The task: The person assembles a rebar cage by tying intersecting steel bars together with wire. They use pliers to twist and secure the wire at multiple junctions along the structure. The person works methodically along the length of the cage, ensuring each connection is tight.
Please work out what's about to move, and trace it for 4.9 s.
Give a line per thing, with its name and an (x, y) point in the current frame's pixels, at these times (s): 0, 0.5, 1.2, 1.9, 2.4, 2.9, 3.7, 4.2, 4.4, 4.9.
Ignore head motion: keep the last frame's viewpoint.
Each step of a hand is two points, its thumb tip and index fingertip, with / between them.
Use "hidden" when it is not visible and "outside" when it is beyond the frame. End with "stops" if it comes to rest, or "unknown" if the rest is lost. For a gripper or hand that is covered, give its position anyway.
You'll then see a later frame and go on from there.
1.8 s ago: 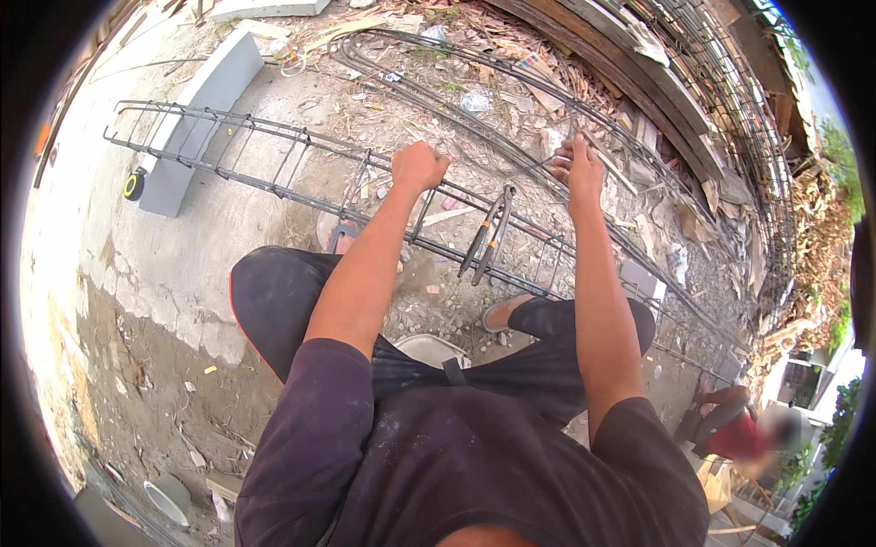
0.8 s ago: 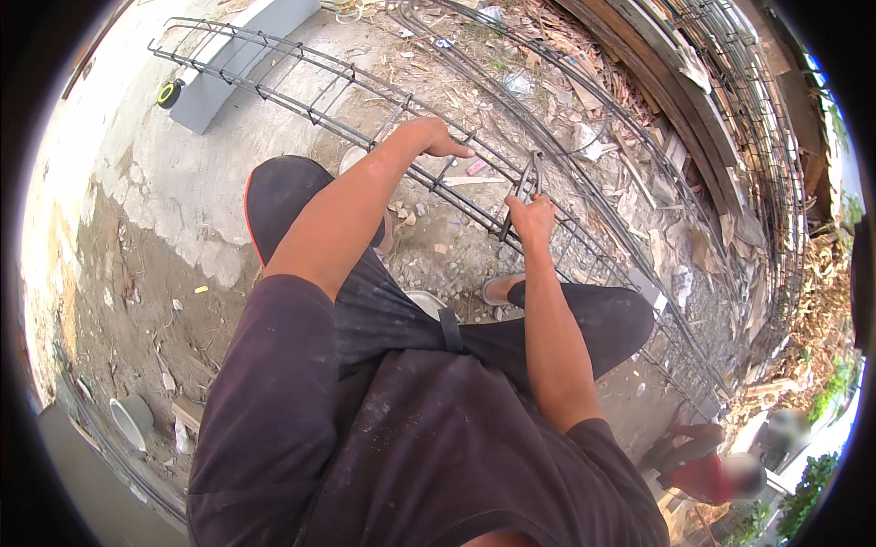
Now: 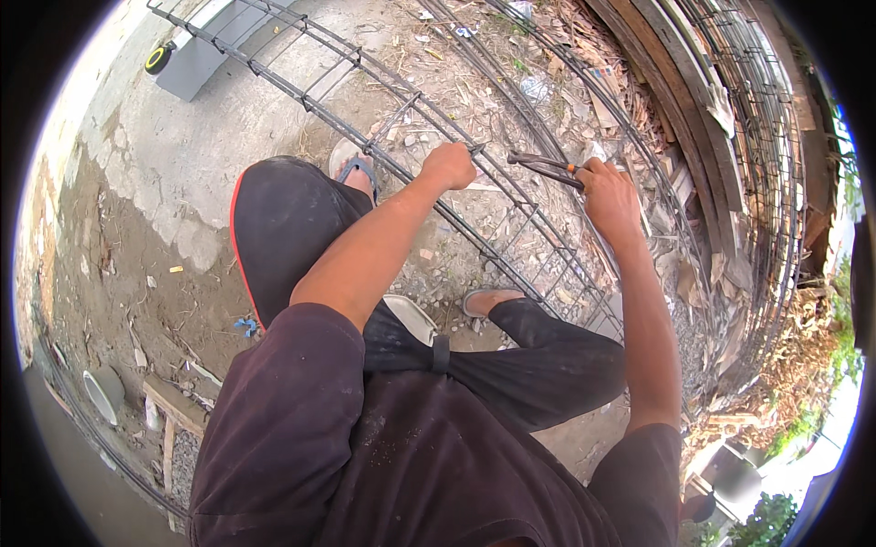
pliers with black and orange handles: (561, 168) (538, 138) (539, 135) (541, 156) (540, 149) (540, 155) (537, 139) (529, 120) (523, 113) (539, 150)
right hand: (589, 188)/(582, 180) (559, 146)/(554, 138) (556, 146)/(558, 129) (547, 179)/(566, 171) (551, 156)/(556, 147) (551, 172)/(575, 164) (559, 146)/(563, 140) (556, 119)/(536, 94) (544, 110)/(526, 79) (562, 157)/(579, 142)

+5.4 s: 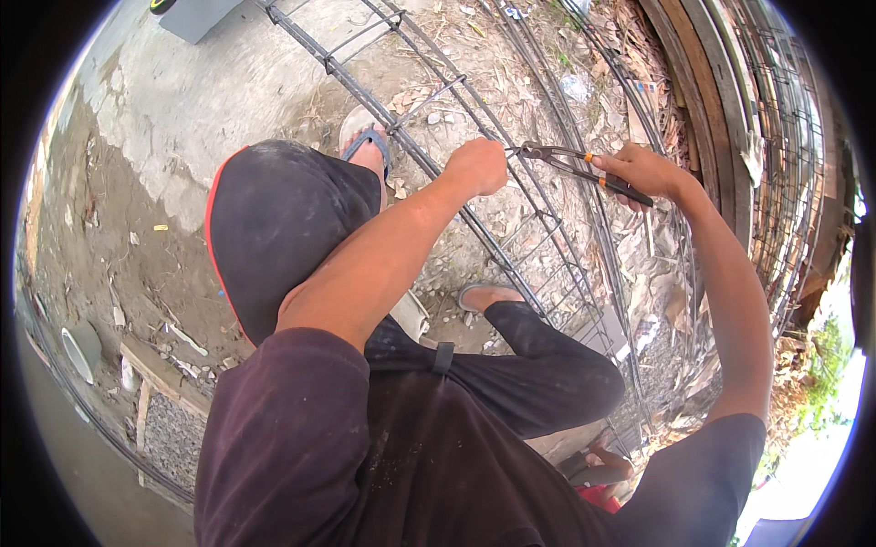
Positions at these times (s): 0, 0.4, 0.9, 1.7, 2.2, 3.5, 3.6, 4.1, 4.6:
pliers with black and orange handles: (583, 165) (574, 130) (573, 171) (577, 155) (579, 173) (612, 318) (606, 314) (578, 281) (569, 288)
thin tie wire: (513, 150) (513, 149) (513, 150) (515, 150) (516, 150) (664, 254) (666, 240) (548, 74) (597, 262)
left hand: (493, 171)/(485, 169) (492, 171)/(484, 168) (491, 173)/(488, 170) (496, 172)/(488, 168) (497, 172)/(488, 169) (656, 276)/(660, 270) (651, 255)/(637, 248) (571, 89)/(554, 90) (622, 271)/(616, 267)
right hand: (593, 168)/(623, 189) (604, 137)/(602, 116) (591, 201)/(611, 180) (603, 172)/(603, 148) (581, 188)/(606, 182) (632, 377)/(586, 363) (623, 379)/(590, 340) (562, 298)/(572, 285) (573, 292)/(549, 266)

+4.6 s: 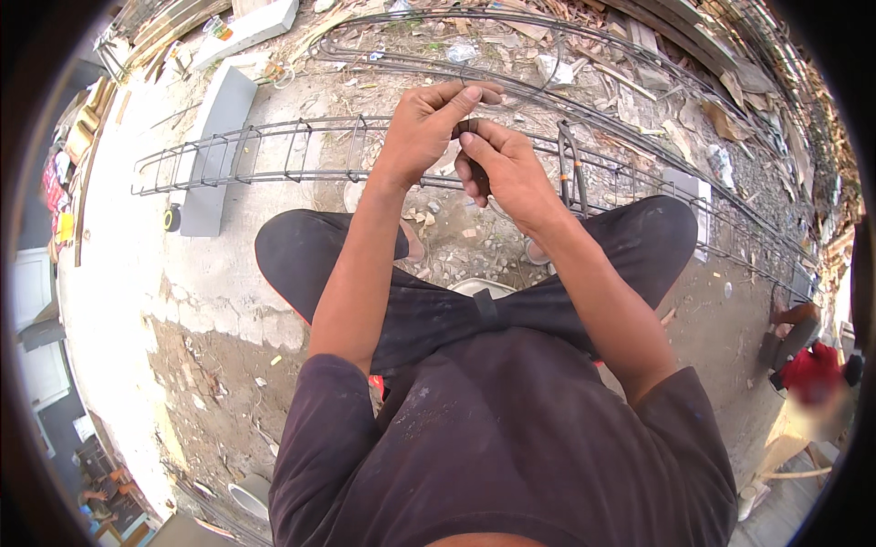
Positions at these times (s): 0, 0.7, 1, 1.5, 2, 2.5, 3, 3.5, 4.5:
thin tie wire: (463, 109) (739, 178) (601, 159) (406, 210) (413, 190) (414, 183) (421, 175) stops
left hand: (477, 94)/(493, 100) (411, 177)/(398, 173) (414, 178)/(396, 176) (400, 151)/(392, 145) (414, 170)/(407, 167) (413, 167)/(405, 166) (415, 168)/(408, 170) (422, 181)/(414, 176) (421, 175)/(419, 170)
right hand: (467, 137)/(448, 143) (744, 183)/(701, 139) (621, 167)/(570, 149) (416, 209)/(406, 214) (413, 199)/(404, 203) (418, 192)/(414, 199) (433, 176)/(439, 179) (434, 173)/(445, 161) (431, 209)/(436, 189)

